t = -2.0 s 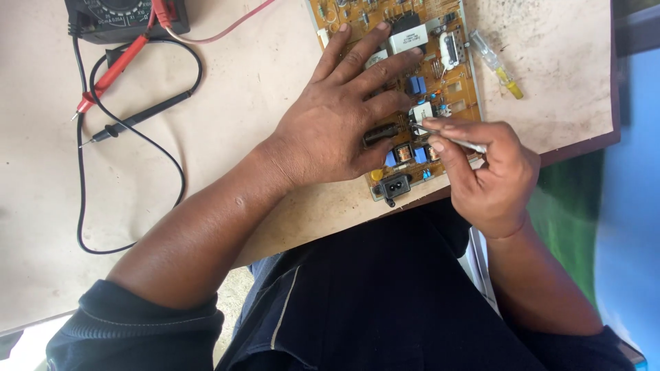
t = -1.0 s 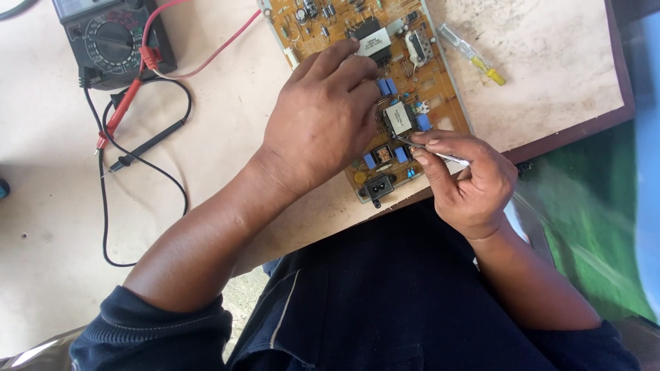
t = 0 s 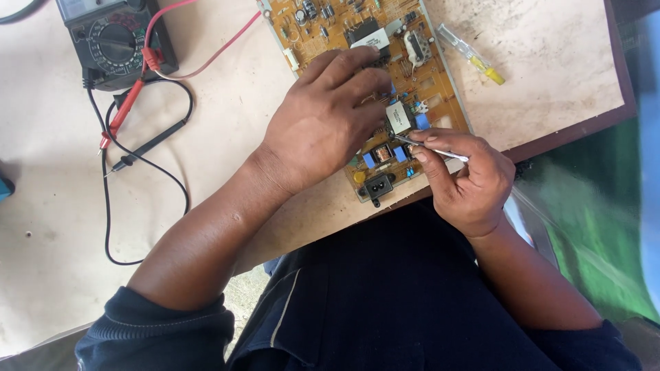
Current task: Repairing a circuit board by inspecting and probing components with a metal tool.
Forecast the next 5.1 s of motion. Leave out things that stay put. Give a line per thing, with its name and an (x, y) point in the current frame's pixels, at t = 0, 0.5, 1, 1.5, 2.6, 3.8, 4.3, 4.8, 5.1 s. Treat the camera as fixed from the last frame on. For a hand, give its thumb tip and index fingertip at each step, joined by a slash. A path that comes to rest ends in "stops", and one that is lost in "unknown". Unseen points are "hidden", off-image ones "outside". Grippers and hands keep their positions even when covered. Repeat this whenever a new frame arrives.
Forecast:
large green and brown circuit board: (382, 68) (376, 73) (376, 73) (376, 73) (373, 62) (370, 68) (372, 83) (502, 1) (456, 25)
metal tweezers: (433, 149) (434, 150) (437, 147) (447, 127) (412, 96) (447, 89) (516, 110) (524, 81) (529, 64)
right hand: (416, 149)/(437, 141) (417, 149)/(440, 143) (424, 150)/(443, 141) (430, 146)/(444, 116) (396, 96)/(403, 85) (447, 131)/(438, 103) (500, 188)/(502, 113) (581, 72)/(628, 40) (575, 26)/outside

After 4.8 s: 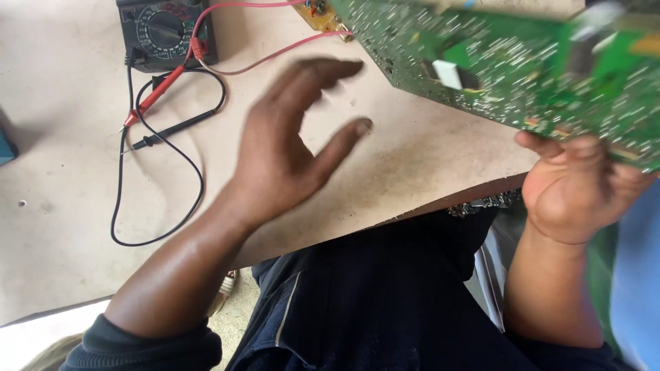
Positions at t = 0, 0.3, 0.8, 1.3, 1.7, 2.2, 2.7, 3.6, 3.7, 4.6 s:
large green and brown circuit board: (526, 67) (498, 80) (400, 121) (393, 125) (394, 127) (397, 127) (396, 130) stops
metal tweezers: (543, 134) (547, 121) (554, 101) (487, 141) (467, 146) (462, 145) (457, 153) (466, 171) (463, 169) (461, 184)
left hand: (365, 125)/(358, 64) (336, 119)/(326, 28) (320, 164)/(333, 135) (323, 165)/(315, 148) (355, 127)/(339, 81) (357, 135)/(337, 57) (354, 138)/(339, 60) (353, 136)/(338, 63) (353, 133)/(336, 61) (395, 334)/(387, 345)
right hand: (588, 135)/(631, 115) (592, 96)/(590, 70) (516, 122)/(550, 78) (483, 149)/(484, 131) (440, 153)/(453, 135) (429, 146)/(443, 138) (426, 152)/(442, 145) (440, 162)/(450, 156) (446, 166)/(448, 152) (444, 182)/(448, 165)

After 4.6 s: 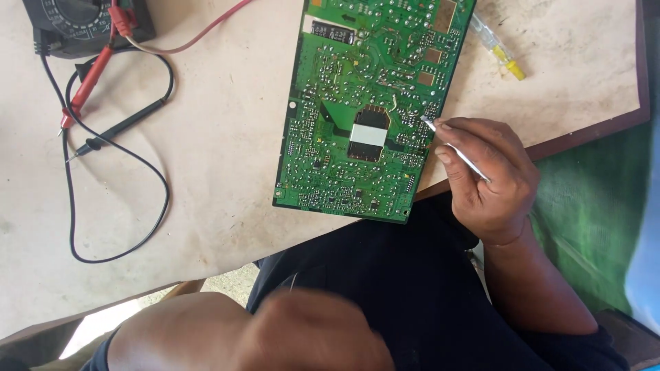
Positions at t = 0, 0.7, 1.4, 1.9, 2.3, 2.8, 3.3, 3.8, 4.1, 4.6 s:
metal tweezers: (456, 149) (454, 141) (447, 148) (450, 144) (460, 142) (452, 149) (442, 161) (438, 158) (444, 157) (453, 152)
left hand: (383, 368)/outside (327, 124)/(277, 43) (325, 121)/(271, 42) (326, 125)/(274, 44) (327, 127)/(273, 45) (329, 127)/(275, 43) (329, 129)/(278, 46) stops
right hand: (436, 148)/(440, 128) (435, 138)/(438, 127) (431, 145)/(433, 138) (433, 142)/(433, 135) (439, 144)/(446, 126) (421, 143)/(440, 138) (414, 153)/(431, 155) (409, 152)/(425, 154) (414, 154)/(434, 154) (421, 156)/(439, 154)

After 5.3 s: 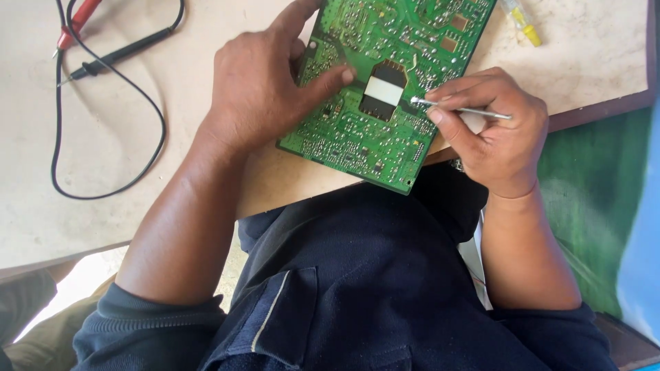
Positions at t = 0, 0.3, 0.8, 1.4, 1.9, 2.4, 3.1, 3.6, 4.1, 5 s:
large green and brown circuit board: (400, 49) (407, 53) (403, 60) (404, 52) (400, 41) (404, 38) (398, 34) stops
metal tweezers: (462, 108) (478, 106) (474, 108) (493, 85) (486, 58) (479, 45) (469, 16) (478, 11) (467, 19) (478, 10)
left hand: (347, 74)/outside (319, 53)/(307, 65) (301, 101)/(339, 14) (319, 80)/outside (315, 80)/outside (312, 85)/outside (330, 78)/outside stops
right hand: (431, 110)/(450, 106) (448, 105)/(468, 100) (449, 109)/(460, 103) (463, 88)/(479, 75) (453, 56)/(473, 48) (450, 44)/(471, 34) (445, 11)/outside (443, 10)/outside (438, 15)/(441, 3) (445, 13)/outside

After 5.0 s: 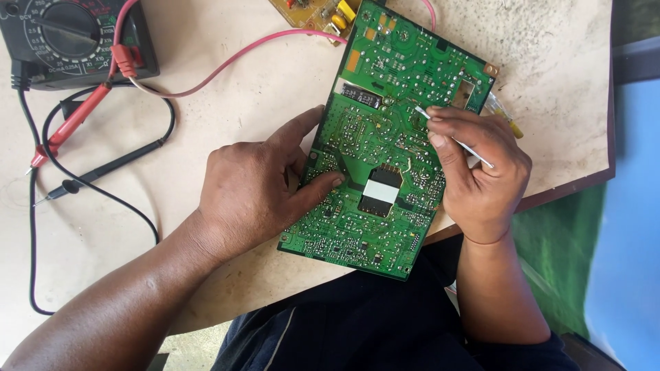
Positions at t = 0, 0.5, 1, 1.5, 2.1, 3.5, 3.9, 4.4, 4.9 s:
metal tweezers: (456, 138) (455, 141) (421, 157) (425, 159) (423, 159) (438, 160) stops
right hand: (428, 134)/(434, 128) (428, 137)/(434, 133) (400, 151)/(408, 147) (401, 152)/(417, 152) (402, 154)/(414, 155) (412, 154)/(429, 155) stops

